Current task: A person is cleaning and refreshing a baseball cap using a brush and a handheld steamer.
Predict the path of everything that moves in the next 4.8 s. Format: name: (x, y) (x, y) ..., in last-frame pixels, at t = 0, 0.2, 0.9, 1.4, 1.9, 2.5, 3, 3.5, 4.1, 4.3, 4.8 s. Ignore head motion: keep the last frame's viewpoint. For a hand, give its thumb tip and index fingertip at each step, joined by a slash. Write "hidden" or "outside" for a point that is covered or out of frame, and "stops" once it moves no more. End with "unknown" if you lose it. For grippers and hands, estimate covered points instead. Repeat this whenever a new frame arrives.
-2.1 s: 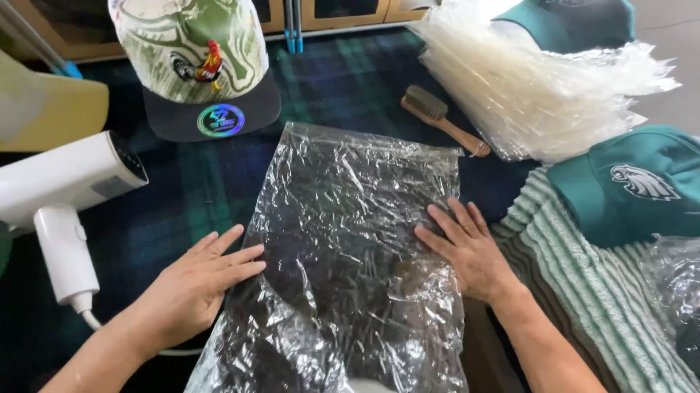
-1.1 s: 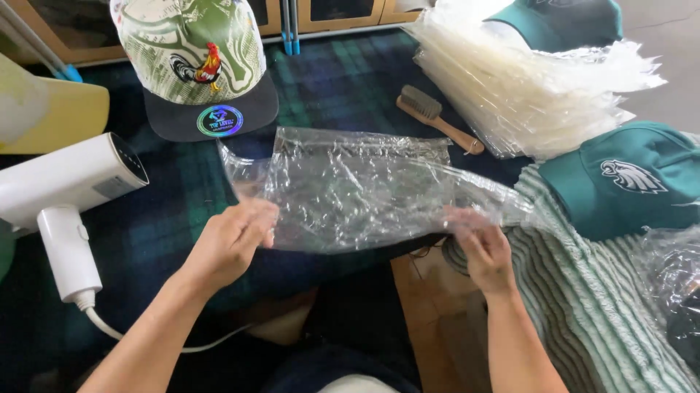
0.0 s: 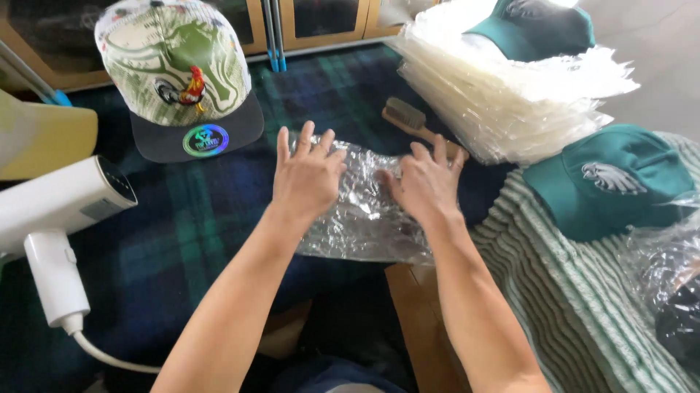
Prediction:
clear plastic bag: (363, 205) (367, 208) (372, 208) (369, 204) (369, 187) (373, 58) outside (526, 44) hidden hidden hidden
teal cap with eagle logo: (534, 28) (534, 28) (534, 28) (534, 28) (534, 28) (528, 17) outside (571, 2) (532, 17) (513, 39) (516, 40)
left hand: (344, 165)/(341, 154) (355, 174)/(353, 160) (359, 180)/(352, 162) (358, 174)/(349, 150) (363, 268)/(338, 226) (346, 84)/(341, 77) outside (495, 35)/(484, 33) outside (503, 32)/(480, 30) (492, 41)/(470, 39)
right hand: (383, 175)/(402, 172) (397, 171)/(422, 151) (396, 176)/(417, 163) (373, 174)/(376, 149) (391, 165)/(418, 145) outside outside unknown

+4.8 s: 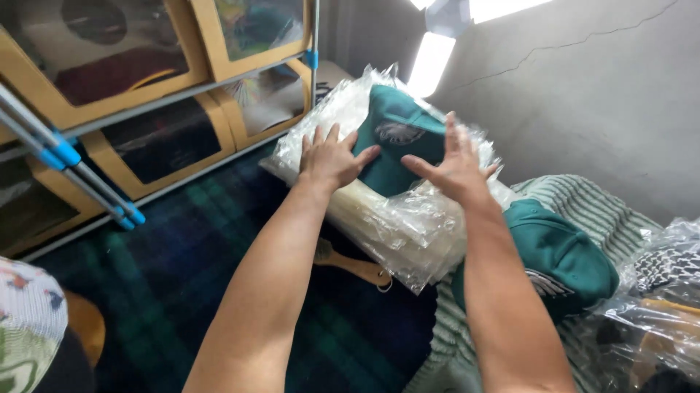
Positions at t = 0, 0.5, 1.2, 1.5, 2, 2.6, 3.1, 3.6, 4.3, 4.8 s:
teal cap with eagle logo: (401, 140) (401, 156) stops
green and white rooster cap: (30, 327) (30, 327) (40, 320) (22, 359) outside outside outside outside outside outside
wooden-handled brush: (345, 263) (345, 263) (345, 263) (345, 263) (345, 263) (345, 263) (345, 263) (338, 257) outside outside
left hand: (378, 145)/(355, 133) (371, 156)/(348, 132) outside outside outside outside outside outside outside outside
right hand: (396, 163)/(446, 117) (408, 201)/(456, 125) (38, 363)/(66, 290) outside/(33, 323) outside outside outside (334, 281)/(336, 246) outside outside

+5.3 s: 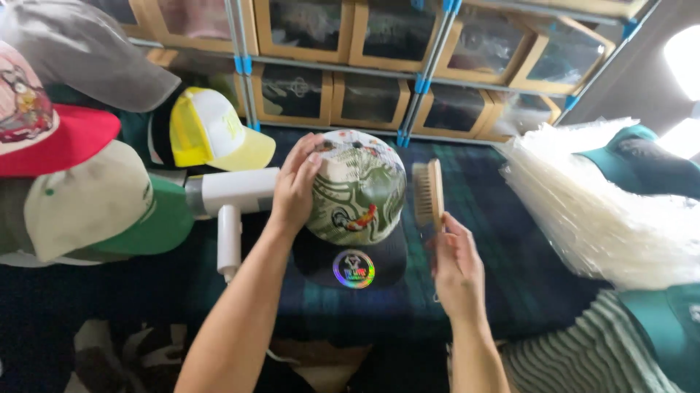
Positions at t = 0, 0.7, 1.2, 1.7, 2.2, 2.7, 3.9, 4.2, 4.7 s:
wooden-handled brush: (433, 212) (409, 184) (411, 174) (391, 139) (401, 151) (419, 197) (411, 176) (409, 171) (430, 164)
right hand: (436, 237)/(432, 217) (407, 170)/(400, 173) (404, 164)/(399, 166) (403, 149)/(399, 149) (423, 168)/(412, 157) (429, 208)/(422, 199) (402, 179)/(400, 182) (416, 172)/(413, 168) (447, 196)/(442, 177)

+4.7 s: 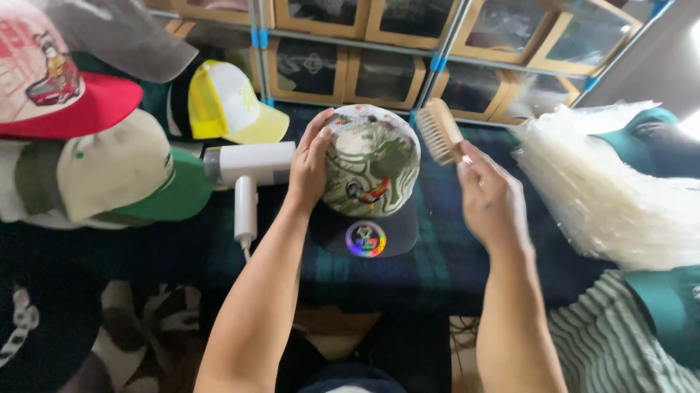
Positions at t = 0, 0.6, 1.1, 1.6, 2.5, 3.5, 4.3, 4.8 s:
wooden-handled brush: (451, 142) (434, 203) (409, 159) (403, 107) (416, 161) (447, 204) (443, 172) (462, 220)
right hand: (465, 174)/(461, 156) (440, 210)/(438, 198) (428, 188)/(426, 170) (424, 119)/(419, 112) (434, 187)/(429, 166) (461, 219)/(463, 204) (448, 198)/(448, 183) (467, 240)/(467, 229)

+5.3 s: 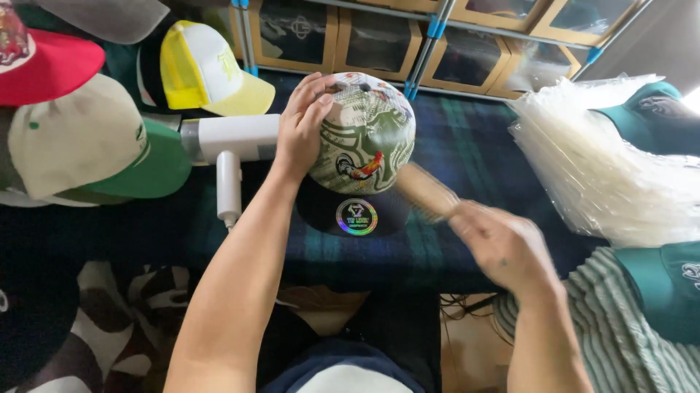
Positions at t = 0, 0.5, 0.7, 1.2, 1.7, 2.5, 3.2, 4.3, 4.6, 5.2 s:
wooden-handled brush: (440, 201) (384, 213) (432, 187) (450, 174) (442, 113) (445, 169) (419, 118) (417, 80) (422, 85) (399, 76)
right hand: (455, 226)/(453, 214) (414, 220)/(409, 204) (443, 196)/(443, 180) (461, 186)/(462, 167) (447, 133)/(447, 141) (444, 190)/(441, 172) (424, 118)/(420, 116) (432, 96)/(428, 93) (433, 99)/(427, 96) (414, 89)/(406, 89)

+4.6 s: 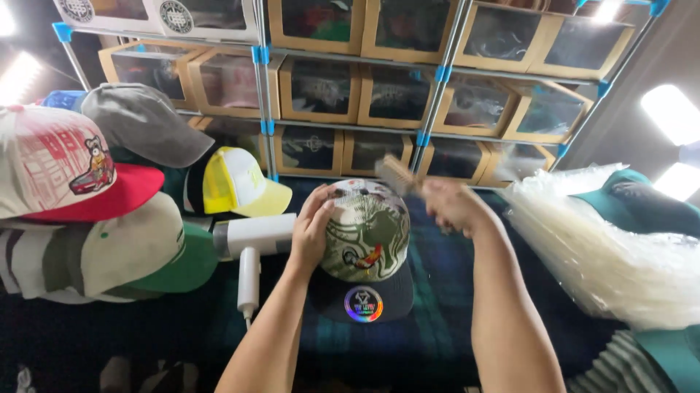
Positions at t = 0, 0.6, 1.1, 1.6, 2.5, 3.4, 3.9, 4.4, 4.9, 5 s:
wooden-handled brush: (409, 182) (390, 176) (395, 198) (422, 222) (385, 212) (429, 219) (413, 211) (423, 225) (420, 241) (434, 242)
right hand: (420, 193)/(415, 191) (403, 186)/(398, 185) (415, 211)/(406, 201) (432, 247)/(428, 228) (407, 241)/(401, 220) (437, 238)/(431, 222) (413, 213)/(415, 217) (433, 251)/(426, 235) (428, 266)/(426, 249) (437, 268)/(437, 257)

